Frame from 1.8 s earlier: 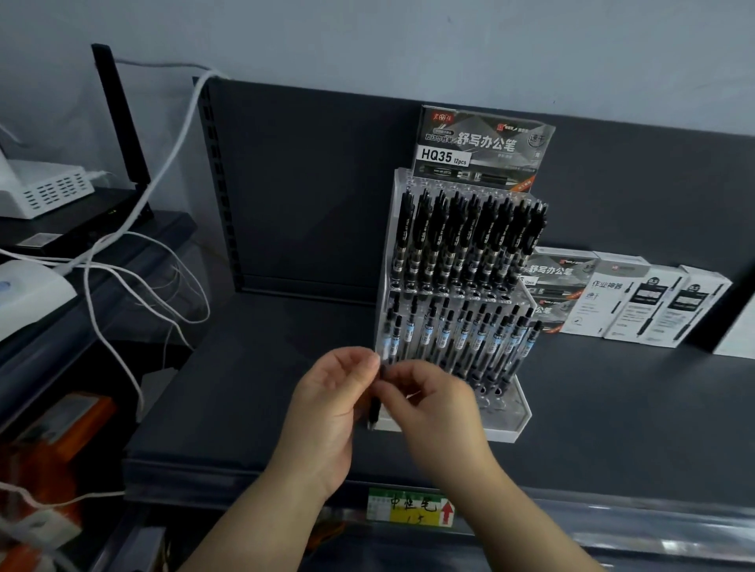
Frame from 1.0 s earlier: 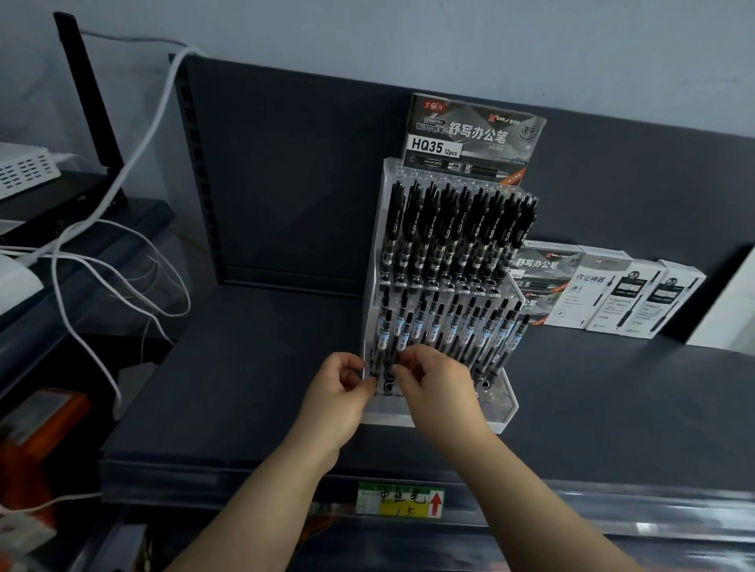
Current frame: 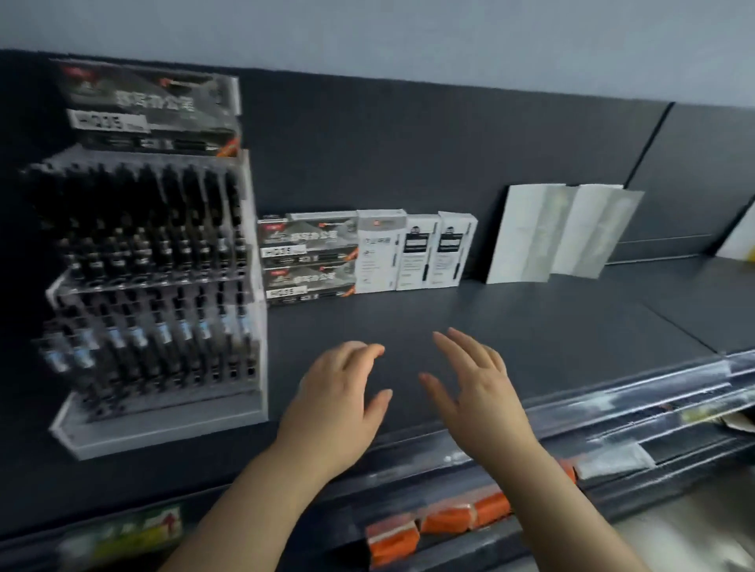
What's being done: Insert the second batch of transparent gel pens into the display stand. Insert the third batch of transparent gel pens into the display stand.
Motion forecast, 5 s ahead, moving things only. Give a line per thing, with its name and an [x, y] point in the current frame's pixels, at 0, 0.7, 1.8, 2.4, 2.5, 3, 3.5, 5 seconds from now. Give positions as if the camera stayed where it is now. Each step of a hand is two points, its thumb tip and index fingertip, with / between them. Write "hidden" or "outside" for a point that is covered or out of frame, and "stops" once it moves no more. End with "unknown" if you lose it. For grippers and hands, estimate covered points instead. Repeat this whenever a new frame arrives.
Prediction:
bunch of transparent gel pens: hidden outside outside outside outside outside outside [689, 489]
left hand: [395, 376]/[387, 328] [749, 350]/[716, 306] outside outside outside outside outside [686, 454]/[655, 441]
right hand: [420, 371]/[432, 326] outside outside outside outside outside outside [697, 449]/[735, 464]

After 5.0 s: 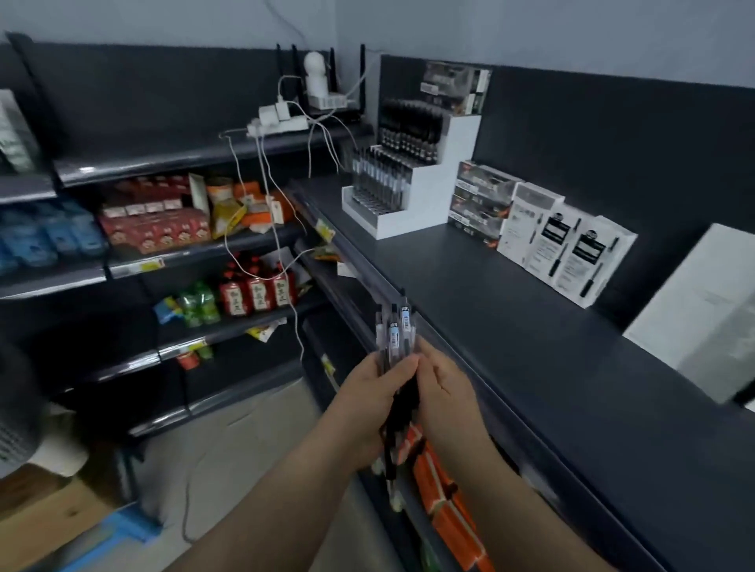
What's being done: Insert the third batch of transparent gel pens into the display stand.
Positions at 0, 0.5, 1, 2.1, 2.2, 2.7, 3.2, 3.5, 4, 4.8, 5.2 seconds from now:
bunch of transparent gel pens: [399, 383] [311, 269] [279, 214] [319, 172] [317, 172] [309, 169] [306, 171] [304, 171] [301, 172] [308, 174] [313, 169]
transparent gel pen: hidden hidden [323, 212] [367, 180] [367, 182] [353, 170] hidden hidden hidden hidden hidden
transparent gel pen: hidden hidden hidden hidden hidden hidden [324, 173] [341, 169] [367, 180] hidden hidden
left hand: [414, 357]/[423, 352] [333, 264]/[331, 259] [299, 216]/[299, 212] [335, 173]/[338, 175] [333, 172]/[336, 174] [327, 173]/[331, 173] [323, 178]/[330, 173] [322, 176]/[326, 174] [320, 170]/[323, 177] [327, 179]/[332, 176] [332, 175]/[335, 174]
right hand: [414, 350]/[391, 330] [325, 256]/[322, 262] [320, 208]/[317, 210] [364, 177]/[372, 178] [364, 179]/[371, 181] [352, 173]/[352, 172] [326, 168]/[320, 174] [344, 164]/[342, 165] [366, 175]/[372, 181] [329, 173]/[322, 177] [332, 170]/[325, 175]

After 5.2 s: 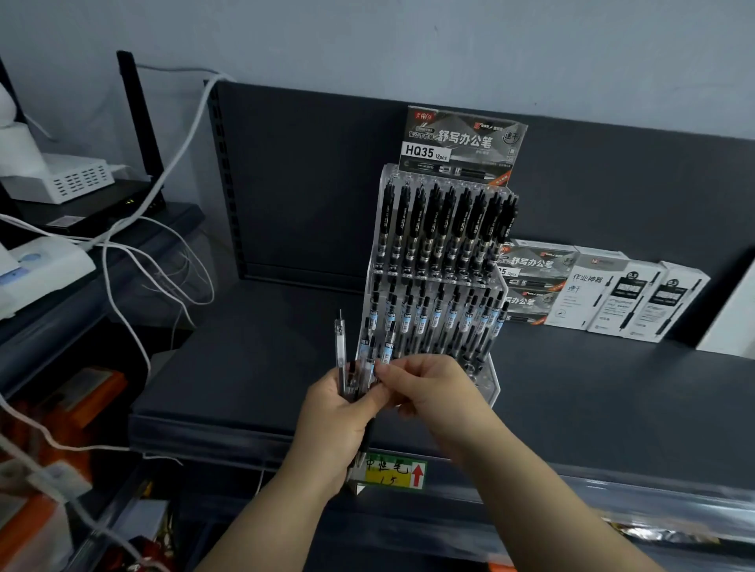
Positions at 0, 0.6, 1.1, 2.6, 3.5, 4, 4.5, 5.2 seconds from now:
bunch of transparent gel pens: [354, 395] [347, 392] [354, 393] [348, 415] [387, 405] [393, 398] [407, 400] [441, 381]
transparent gel pen: [382, 372] [436, 332] [433, 335] hidden hidden hidden hidden hidden
transparent gel pen: hidden hidden hidden hidden [431, 379] [465, 339] [466, 343] hidden
left hand: [393, 377]/[386, 369] [366, 346]/[373, 363] [366, 347]/[377, 360] [356, 372]/[372, 381] [404, 358]/[422, 356] [393, 360]/[403, 351] [410, 364]/[424, 357] [447, 351]/[461, 343]
right hand: [374, 366]/[374, 387] [433, 328]/[431, 341] [423, 341]/[435, 344] [445, 345]/[449, 342] [423, 382]/[414, 373] [465, 349]/[458, 340] [468, 353]/[468, 347] [458, 414]/[455, 412]

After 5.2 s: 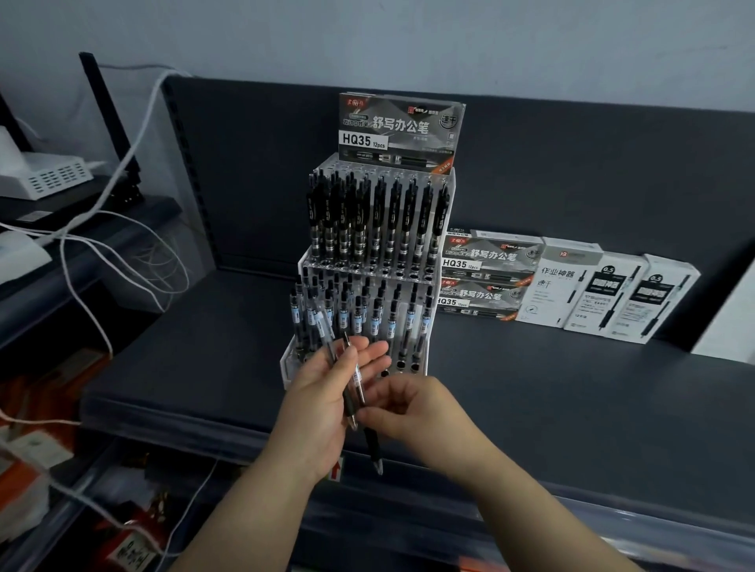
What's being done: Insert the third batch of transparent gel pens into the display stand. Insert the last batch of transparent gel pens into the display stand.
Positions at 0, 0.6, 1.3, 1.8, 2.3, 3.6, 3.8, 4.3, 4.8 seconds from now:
bunch of transparent gel pens: [343, 377] [318, 367] [357, 374] hidden hidden hidden hidden hidden hidden
transparent gel pen: [363, 407] [408, 339] [406, 341] hidden hidden hidden hidden hidden hidden
transparent gel pen: hidden hidden hidden [429, 331] [424, 345] hidden hidden hidden hidden
left hand: [352, 347]/[370, 339] [313, 347]/[334, 356] [360, 357]/[362, 349] [384, 360]/[394, 345] [376, 393]/[388, 377] outside outside outside outside
right hand: [360, 411]/[357, 408] [405, 346]/[403, 338] [399, 360]/[399, 357] [424, 341]/[423, 335] [421, 357]/[414, 357] outside outside outside outside

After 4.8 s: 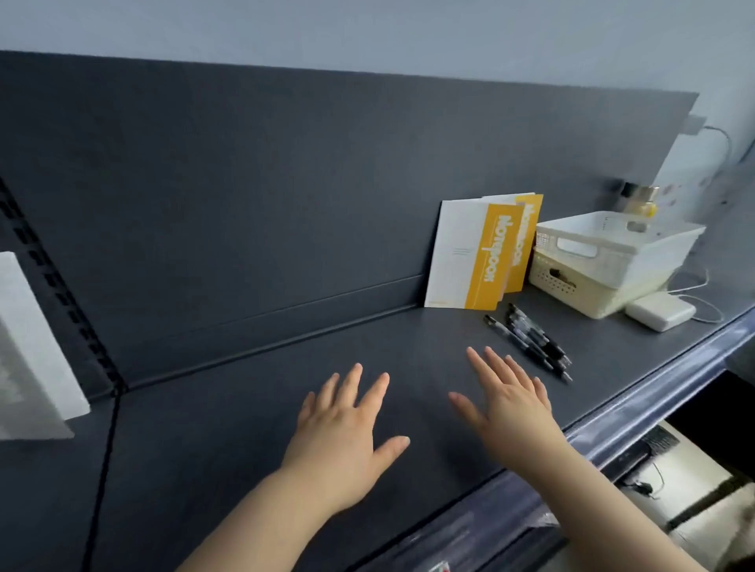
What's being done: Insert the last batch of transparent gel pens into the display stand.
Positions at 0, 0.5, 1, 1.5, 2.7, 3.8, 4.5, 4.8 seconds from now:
bunch of transparent gel pens: [534, 342] [529, 343] [526, 342] [418, 366] hidden hidden hidden hidden
left hand: [406, 427]/[383, 361] [519, 335]/[491, 325] [527, 331]/[538, 322] [422, 351]/[433, 337] unknown
right hand: [449, 386]/[469, 340] [533, 327]/[535, 311] [526, 328]/[522, 334] [425, 345]/[403, 329] unknown

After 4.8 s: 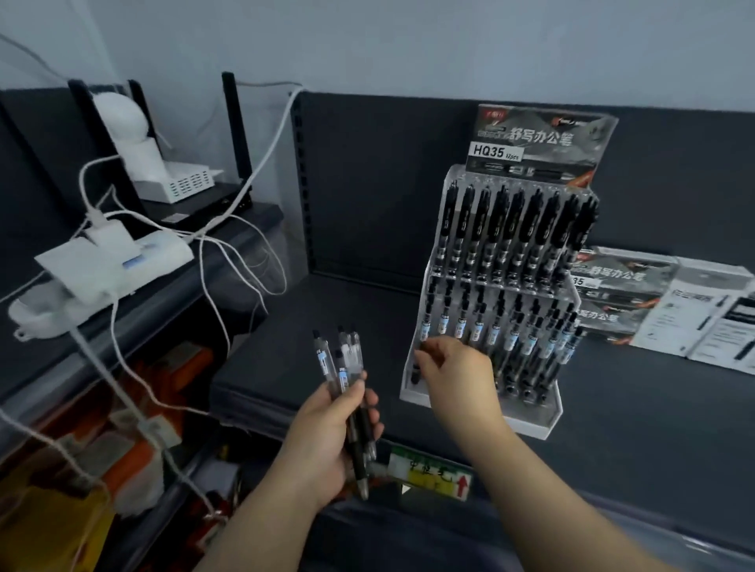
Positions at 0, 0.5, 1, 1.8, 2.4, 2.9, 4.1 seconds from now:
bunch of transparent gel pens: [352, 407] [344, 413] [350, 418] [333, 407] [341, 412] [359, 419] [342, 415]
transparent gel pen: hidden hidden hidden hidden hidden [386, 392] [453, 350]
left hand: [363, 382]/[373, 374] [361, 388]/[368, 380] [368, 393]/[381, 381] [353, 385]/[359, 374] [364, 391]/[370, 381] [389, 403]/[395, 393] [361, 385]/[363, 385]
right hand: [420, 344]/[418, 343] [391, 373]/[396, 380] [365, 417]/[361, 410] [437, 353]/[445, 344] [429, 360]/[437, 363] [379, 386]/[378, 399] [453, 348]/[461, 336]

